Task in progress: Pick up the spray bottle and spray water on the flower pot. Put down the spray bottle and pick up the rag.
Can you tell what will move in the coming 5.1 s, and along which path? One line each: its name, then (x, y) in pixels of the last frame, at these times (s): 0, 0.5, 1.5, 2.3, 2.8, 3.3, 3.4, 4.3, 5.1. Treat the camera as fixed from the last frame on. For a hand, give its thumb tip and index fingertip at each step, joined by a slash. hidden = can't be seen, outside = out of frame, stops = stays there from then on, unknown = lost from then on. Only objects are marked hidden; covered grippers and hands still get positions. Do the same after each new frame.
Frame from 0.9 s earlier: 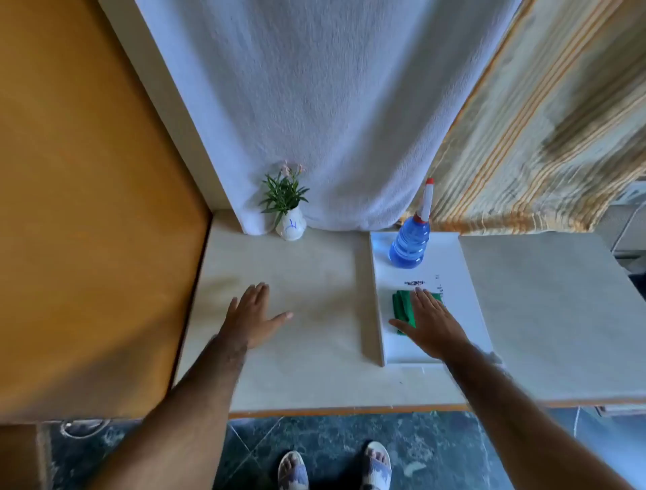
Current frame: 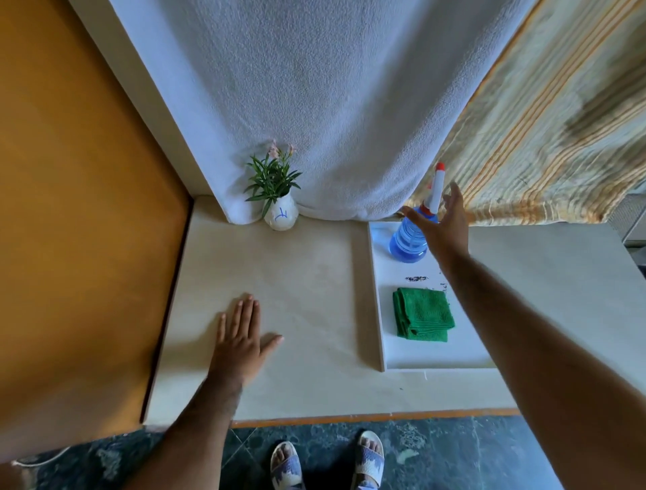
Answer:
blue spray bottle: (416, 230) (413, 230) (326, 275) (322, 276) (332, 255) (406, 218) (411, 223) (419, 224) (419, 224)
right hand: (404, 210)/(448, 188) (412, 207)/(423, 195) (300, 247)/(303, 246) (295, 248)/(299, 250) (322, 227)/(321, 215) (407, 179)/(416, 182) (410, 184)/(421, 185) (403, 269)/(438, 248) (440, 329)/(418, 297)

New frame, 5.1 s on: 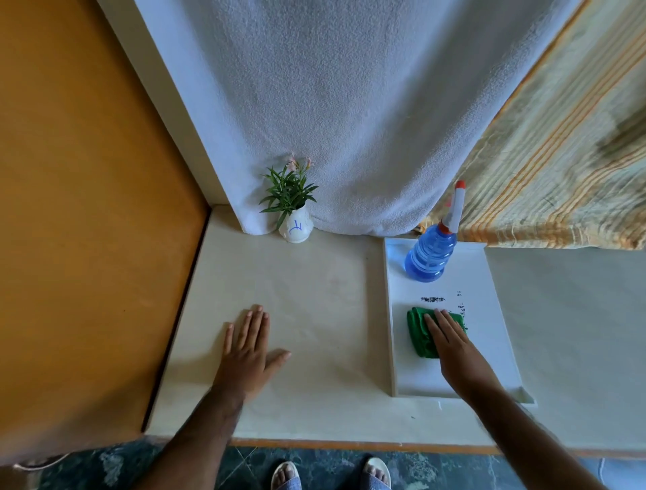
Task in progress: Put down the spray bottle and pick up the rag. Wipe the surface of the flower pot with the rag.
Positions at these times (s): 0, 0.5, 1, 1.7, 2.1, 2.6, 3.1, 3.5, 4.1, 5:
folded green rag: (434, 331) (309, 266) (286, 231) (285, 238) (278, 238) (273, 243) (281, 240) (302, 248) (292, 239) (301, 248)
right hand: (456, 355)/(434, 318) (331, 273)/(314, 256) (302, 243)/(286, 227) (302, 252)/(284, 239) (297, 244)/(280, 241) (311, 255)/(276, 246) (312, 254)/(283, 240) (326, 261)/(304, 243) (322, 254)/(297, 235) (327, 262)/(304, 242)

